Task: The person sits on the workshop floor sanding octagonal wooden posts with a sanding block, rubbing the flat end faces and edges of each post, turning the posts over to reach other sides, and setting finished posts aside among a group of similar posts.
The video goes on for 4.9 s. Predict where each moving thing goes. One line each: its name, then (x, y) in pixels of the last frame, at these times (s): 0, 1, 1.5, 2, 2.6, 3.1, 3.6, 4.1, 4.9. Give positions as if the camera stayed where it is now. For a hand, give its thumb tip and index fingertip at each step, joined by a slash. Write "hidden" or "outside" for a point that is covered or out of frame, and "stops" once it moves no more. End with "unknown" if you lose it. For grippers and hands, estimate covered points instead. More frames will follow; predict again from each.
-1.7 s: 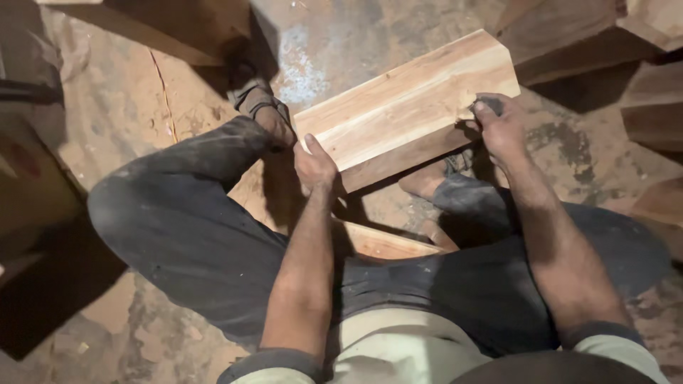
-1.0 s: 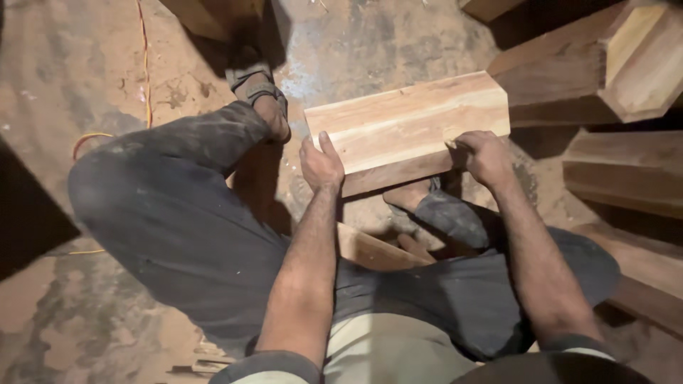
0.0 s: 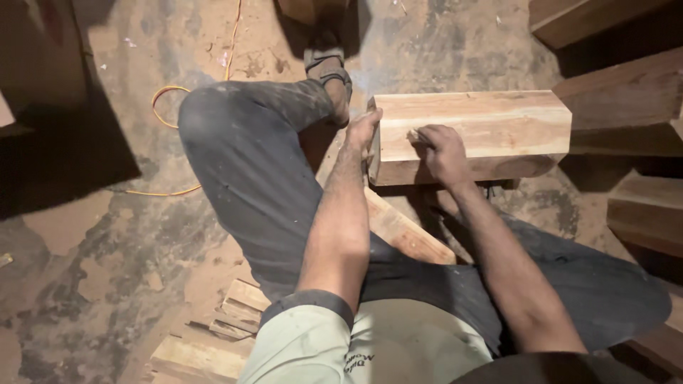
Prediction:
light octagonal wooden post: (470, 135) (478, 138) (478, 139) (462, 143) (426, 136) (420, 136) (429, 151) (439, 167) (449, 132)
small scraper with beige filler: (418, 137) (397, 153) (401, 161) (557, 168) (575, 189) (572, 187) (552, 190) (537, 168) (563, 161)
left hand: (384, 101)/(383, 101) (401, 108)/(395, 109) (398, 109)/(399, 114) (381, 111)/(384, 119) (346, 88)/(341, 98) (335, 89)/(336, 107) (351, 108)/(364, 125) (351, 120)/(368, 130) (356, 105)/(334, 94)
right hand: (419, 142)/(416, 132) (400, 163)/(395, 151) (405, 164)/(398, 162) (557, 176)/(559, 161) (580, 188)/(582, 183) (579, 189)/(582, 182) (567, 191)/(563, 182) (555, 167)/(546, 162) (583, 158)/(577, 143)

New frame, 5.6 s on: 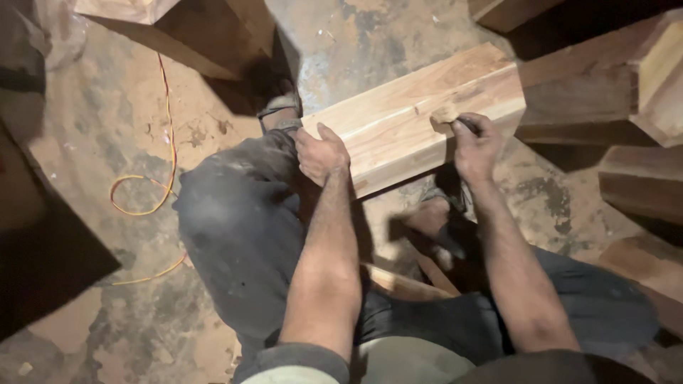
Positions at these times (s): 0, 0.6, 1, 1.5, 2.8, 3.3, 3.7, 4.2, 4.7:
light octagonal wooden post: (414, 119) (416, 123) (417, 122) (420, 122) (421, 122) (420, 123) (415, 120) (416, 121) (422, 153)
small scraper with beige filler: (454, 119) (462, 122) (455, 121) (457, 129) (442, 118) (464, 106) (411, 125) (533, 187) (542, 182)
left hand: (321, 124)/(301, 131) (334, 130)/(311, 134) (338, 127)/(314, 129) (342, 126)/(317, 129) (343, 123)/(315, 126) (343, 125)/(319, 128) (333, 122)/(313, 123) (322, 119)/(315, 109) (349, 191)/(318, 147)
right hand: (457, 117)/(459, 109) (464, 123)/(466, 120) (459, 127)/(460, 119) (461, 140)/(458, 135) (452, 125)/(438, 108) (461, 103)/(461, 95) (415, 120)/(414, 113) (531, 189)/(527, 183) (542, 181)/(537, 180)

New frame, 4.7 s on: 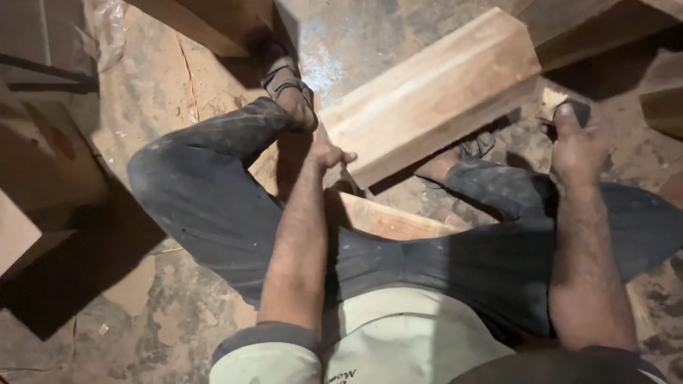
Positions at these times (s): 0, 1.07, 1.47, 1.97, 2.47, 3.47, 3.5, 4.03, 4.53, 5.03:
light octagonal wooden post: (427, 101) (430, 101) (430, 101) (430, 101) (429, 112) (430, 87) (428, 86) (420, 88) stops
small scraper with beige filler: (560, 107) (443, 156) (465, 135) (559, 103) (578, 79) (532, 75) (516, 86) (365, 131) (365, 137) (368, 149)
left hand: (360, 152)/(328, 115) outside/(199, 5) outside/(260, 9) (298, 74)/(304, 84) (315, 100)/(334, 109) (322, 84)/(322, 86) (318, 83)/(321, 86) unknown
right hand: (560, 105)/(555, 106) (449, 152)/(447, 148) (467, 133)/(463, 132) (564, 101)/(558, 99) (591, 65)/(574, 62) (530, 70)/(525, 81) (522, 76)/(520, 88) (376, 132)/(367, 122) (375, 140)/(363, 135) (373, 147)/(366, 141)

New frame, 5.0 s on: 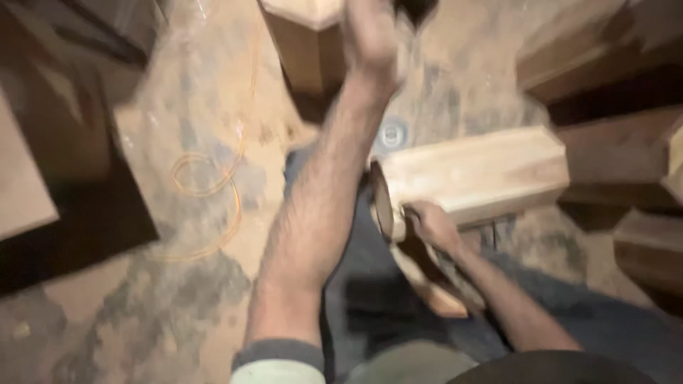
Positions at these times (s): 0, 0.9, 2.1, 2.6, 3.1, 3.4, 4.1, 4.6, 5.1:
light octagonal wooden post: (470, 179) (470, 179) (470, 179) (448, 180) (465, 197) stops
small scraper with beige filler: (406, 213) (512, 197) (589, 222) (560, 214) (489, 225) (474, 219) (461, 216) (463, 214) (484, 219)
right hand: (412, 214)/(405, 206) (519, 199)/(512, 191) (606, 229)/(606, 216) (571, 219)/(569, 209) (494, 223)/(492, 218) (476, 219)/(476, 214) (464, 217)/(465, 211) (462, 217)/(464, 206) (481, 219)/(485, 212)

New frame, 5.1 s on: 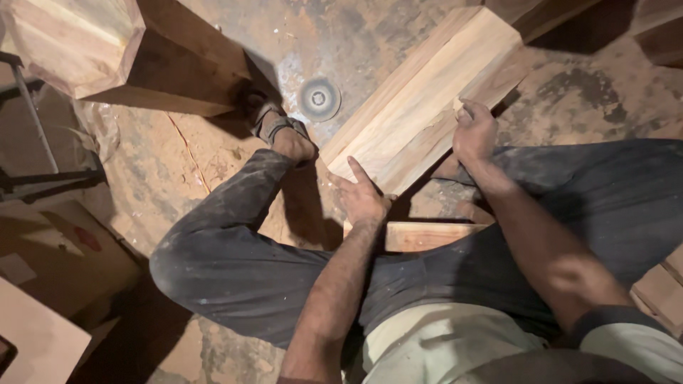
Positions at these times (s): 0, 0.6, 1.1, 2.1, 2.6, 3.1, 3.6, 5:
light octagonal wooden post: (425, 102) (421, 105) (415, 115) (420, 86) (420, 105) (411, 106) (423, 105) (426, 102)
small scraper with beige filler: (464, 112) (475, 106) (512, 74) (515, 62) (525, 72) (525, 63) (528, 46) (545, 59)
left hand: (395, 197)/(344, 156) (393, 193)/(343, 151) (359, 154)/(325, 162) (295, 123)/(310, 112) (322, 136)/(316, 129) (315, 150)/(310, 151) (308, 146)/(327, 142) (300, 132)/(321, 135)
right hand: (461, 114)/(462, 103) (474, 106)/(472, 99) (515, 64)/(508, 60) (521, 47)/(510, 53) (530, 57)/(521, 55) (535, 48)/(521, 44) (540, 34)/(524, 37) (552, 40)/(533, 34)

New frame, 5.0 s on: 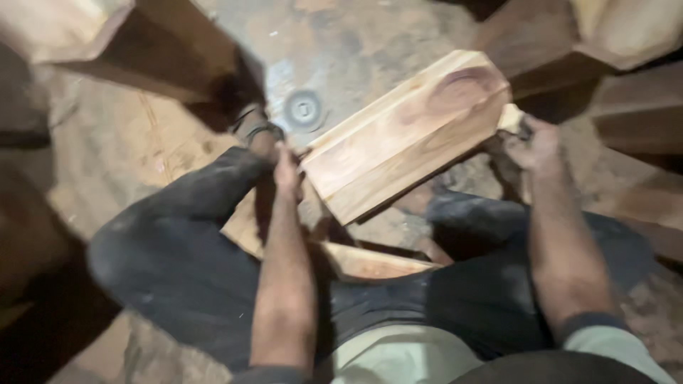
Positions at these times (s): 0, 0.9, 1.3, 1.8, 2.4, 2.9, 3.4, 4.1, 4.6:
light octagonal wooden post: (406, 135) (411, 139) (397, 146) (391, 151) (394, 151) (398, 150) (397, 148) (424, 139) (409, 130)
small scraper with beige filler: (515, 122) (510, 105) (495, 108) (482, 80) (451, 76) (489, 67) (485, 71) (496, 58) (505, 47)
left hand: (278, 139)/(299, 146) (296, 150)/(305, 149) (319, 193)/(301, 190) (317, 199)/(301, 191) (329, 202)/(314, 193) (331, 202)/(315, 192) (329, 198)/(313, 190) (295, 180)/(314, 185) (304, 166)/(335, 167)
right hand: (524, 106)/(509, 98) (520, 89)/(500, 84) (512, 93)/(490, 83) (487, 74)/(485, 70) (466, 67)/(466, 61) (490, 62)/(492, 62) (492, 65)/(490, 60) (502, 59)/(500, 58) (517, 27)/(515, 26)

